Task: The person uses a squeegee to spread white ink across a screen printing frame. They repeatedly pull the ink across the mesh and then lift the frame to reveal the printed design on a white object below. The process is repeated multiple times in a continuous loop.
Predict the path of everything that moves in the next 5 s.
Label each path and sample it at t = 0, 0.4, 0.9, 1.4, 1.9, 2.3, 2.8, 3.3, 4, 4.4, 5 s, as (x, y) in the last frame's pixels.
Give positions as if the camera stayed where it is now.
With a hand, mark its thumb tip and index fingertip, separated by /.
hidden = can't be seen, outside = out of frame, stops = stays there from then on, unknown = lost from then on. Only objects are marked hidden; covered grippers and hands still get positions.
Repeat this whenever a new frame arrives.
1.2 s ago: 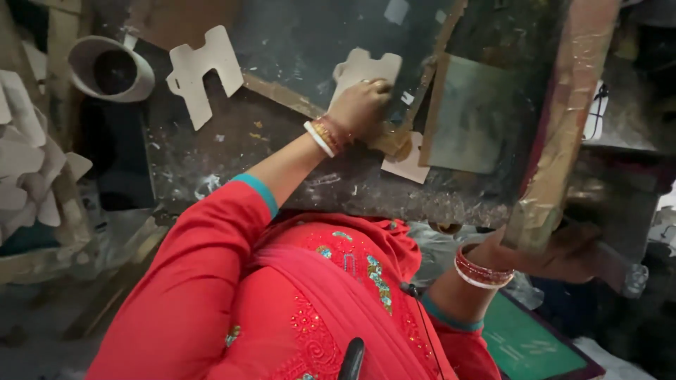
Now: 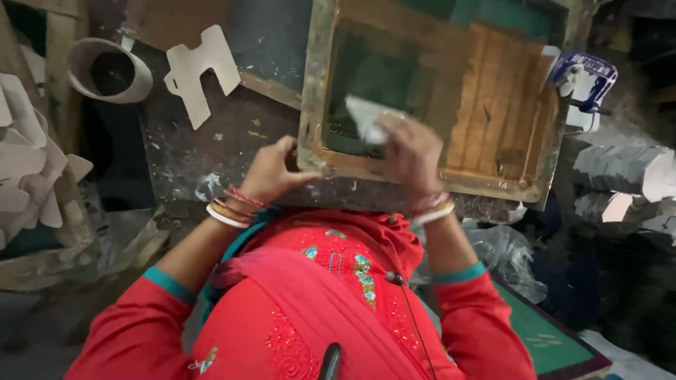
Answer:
wooden screen printing frame: (438, 90) (431, 93) (432, 93) (431, 95) (437, 95) (442, 94) (463, 96) (542, 100) (567, 94) (555, 112) (550, 101)
small white squeegee: (372, 118) (398, 102) (363, 71) (349, 154) (366, 59) (357, 136) (445, 156) (585, 256) (605, 264) (595, 277) (604, 247)
white H-shaped cutout card: hidden hidden hidden hidden hidden hidden (351, 96) (364, 89) hidden hidden hidden
white H-shaped cutout card: (202, 72) (202, 72) (202, 72) (202, 72) (202, 72) (202, 72) (202, 72) (202, 72) (330, 82) (371, 89) (378, 88)
left hand: (322, 172)/(302, 155) (317, 174)/(296, 153) (318, 173)/(292, 156) (318, 176)/(290, 159) (314, 178)/(288, 155) (314, 181)/(285, 157) (342, 174)/(349, 147) (357, 52)/(346, 44) (337, 105)/(350, 96) (380, 118)/(389, 113) (383, 115)/(393, 114)
right hand: (392, 133)/(383, 119) (414, 113)/(405, 97) (379, 87)/(372, 71) (366, 161)/(355, 147) (372, 75)/(367, 60) (358, 155)/(346, 135) (436, 169)/(463, 167) (558, 210)/(574, 215) (547, 200)/(585, 223) (546, 214)/(582, 231) (582, 211)/(575, 201)

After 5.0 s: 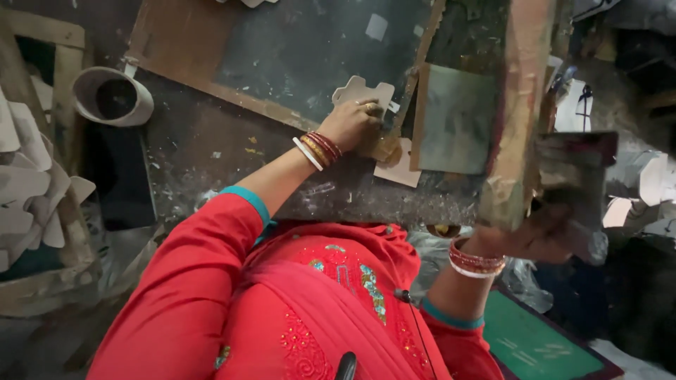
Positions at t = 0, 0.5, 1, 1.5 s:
wooden screen printing frame: (525, 106) (424, 93) (425, 98) (417, 106)
small white squeegee: (587, 242) (367, 147) (343, 102) (375, 155)
left hand: (371, 126)/(379, 125) (312, 174)/(305, 163) (309, 187)/(289, 172) (311, 187)/(290, 171)
right hand: (563, 208)/(557, 199) (379, 161)/(375, 145) (361, 114)/(348, 98) (390, 161)/(372, 156)

